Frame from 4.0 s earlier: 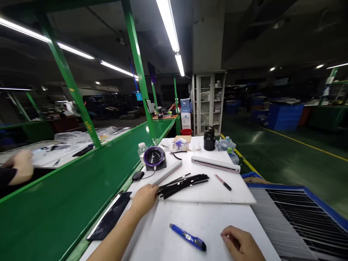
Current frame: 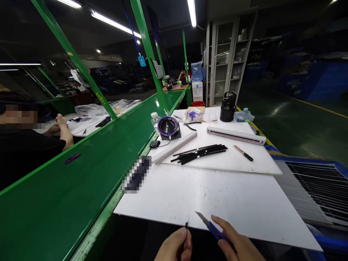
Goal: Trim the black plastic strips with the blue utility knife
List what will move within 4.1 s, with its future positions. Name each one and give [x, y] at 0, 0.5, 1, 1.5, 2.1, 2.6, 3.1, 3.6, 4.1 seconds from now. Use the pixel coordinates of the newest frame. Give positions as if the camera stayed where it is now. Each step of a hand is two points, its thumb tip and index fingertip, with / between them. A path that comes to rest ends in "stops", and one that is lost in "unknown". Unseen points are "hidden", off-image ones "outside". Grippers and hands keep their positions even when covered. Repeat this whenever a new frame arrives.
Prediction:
blue utility knife: [216, 233] [206, 234] [200, 233] [199, 232] [199, 232] [200, 232] [199, 232] [199, 232] [197, 229]
black plastic strip: [182, 247] outside outside outside outside outside outside outside outside
left hand: [188, 226]/[191, 247] [190, 229]/[191, 241] [187, 227]/[185, 239] [189, 226]/[186, 239] [189, 227]/[186, 238] [189, 228]/[185, 239] stops
right hand: [219, 244]/[209, 216] [215, 253]/[200, 224] [217, 255]/[197, 226] [221, 260]/[198, 227] outside/[198, 226] outside/[198, 226] outside/[198, 227] outside/[198, 227] outside/[199, 229]

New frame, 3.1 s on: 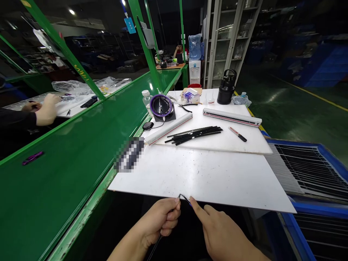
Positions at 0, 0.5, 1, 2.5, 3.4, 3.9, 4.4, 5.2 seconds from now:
black plastic strip: [157, 245] [154, 246] [153, 245] [174, 199] [175, 199] [175, 198] [175, 199] [163, 225]
right hand: [212, 230]/[189, 200] [210, 228]/[189, 200] [212, 231]/[190, 201] [203, 224]/[184, 200] [206, 228]/[185, 200] [206, 226]/[185, 200] [207, 228]/[185, 200] [200, 216]/[184, 198]

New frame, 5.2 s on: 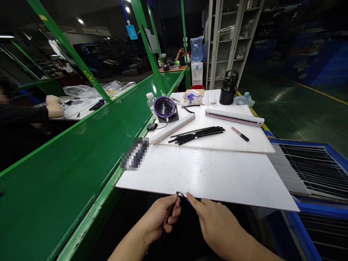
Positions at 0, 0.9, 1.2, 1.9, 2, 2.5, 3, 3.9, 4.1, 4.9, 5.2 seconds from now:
black plastic strip: [167, 219] [161, 242] [159, 242] [169, 211] [170, 209] [178, 195] [178, 194] [161, 236] [160, 237] [161, 234] [161, 234]
right hand: [203, 212]/[187, 194] [208, 222]/[187, 196] [208, 223]/[188, 197] [207, 212]/[192, 191] [207, 213]/[191, 192] [208, 218]/[188, 195] [208, 220]/[188, 196] [204, 214]/[188, 195] stops

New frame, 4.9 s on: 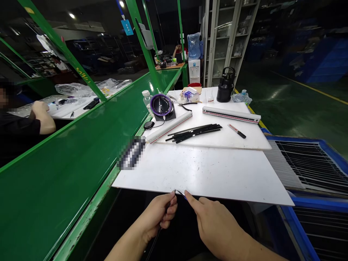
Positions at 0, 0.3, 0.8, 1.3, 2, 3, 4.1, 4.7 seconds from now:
blue utility knife: [185, 197] [186, 196] [184, 197] [228, 158] [216, 167] [217, 170] [200, 198] [193, 201]
black plastic strip: [158, 233] [158, 233] [162, 212] [157, 219] [182, 205] [132, 210] [165, 225] [159, 240]
left hand: [177, 192]/[172, 204] [177, 192]/[171, 204] [174, 193]/[169, 206] [164, 195]/[166, 224] [180, 204]/[188, 219] [185, 184]/[186, 175] [177, 196]/[177, 205] [179, 194]/[177, 204]
right hand: [203, 214]/[185, 193] [203, 213]/[186, 192] [199, 212]/[185, 193] [230, 167]/[228, 150] [220, 171]/[215, 159] [205, 183]/[203, 177] [207, 205]/[198, 193] [205, 209]/[193, 195]

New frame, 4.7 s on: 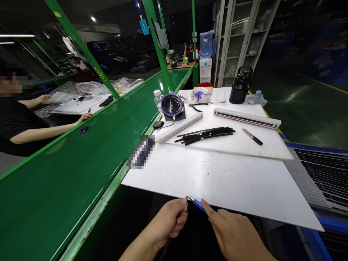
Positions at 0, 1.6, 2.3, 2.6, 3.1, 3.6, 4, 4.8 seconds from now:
blue utility knife: [202, 208] [223, 167] [219, 176] stops
black plastic strip: [166, 246] [178, 211] [143, 210] [139, 211] [228, 112] [216, 120] [192, 145] [192, 144]
white model train shell with red stripe: [179, 127] [179, 127] [179, 127] [179, 127] [172, 126] [157, 126] [180, 148] [187, 145]
left hand: [188, 199]/[186, 210] [190, 211]/[197, 211] [203, 199]/[199, 168] [196, 193]/[193, 163] [155, 136]/[150, 131] [133, 132]/[135, 130] [120, 142]/[129, 143] unknown
right hand: [216, 220]/[202, 202] [234, 180]/[224, 164] [212, 200]/[204, 192] [211, 175]/[209, 173] [259, 120]/[258, 122] [249, 125]/[250, 124] [231, 141]/[228, 138] [229, 140]/[226, 139]

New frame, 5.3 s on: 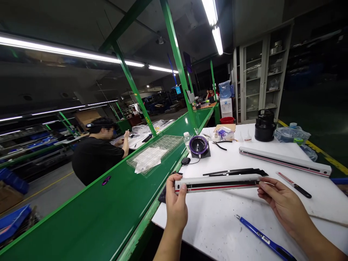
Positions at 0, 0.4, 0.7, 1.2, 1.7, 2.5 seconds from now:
black plastic strip: [223, 184] [239, 181] [246, 187] [225, 185] [223, 186] hidden
white model train shell with red stripe: [219, 183] [237, 181] [243, 188] [220, 185] [219, 186] [222, 192]
right hand: [261, 184]/[261, 179] [253, 188]/[251, 187] [261, 180]/[253, 179] [269, 177]/[263, 174] [263, 182]/[259, 175] [255, 184]/[247, 182]

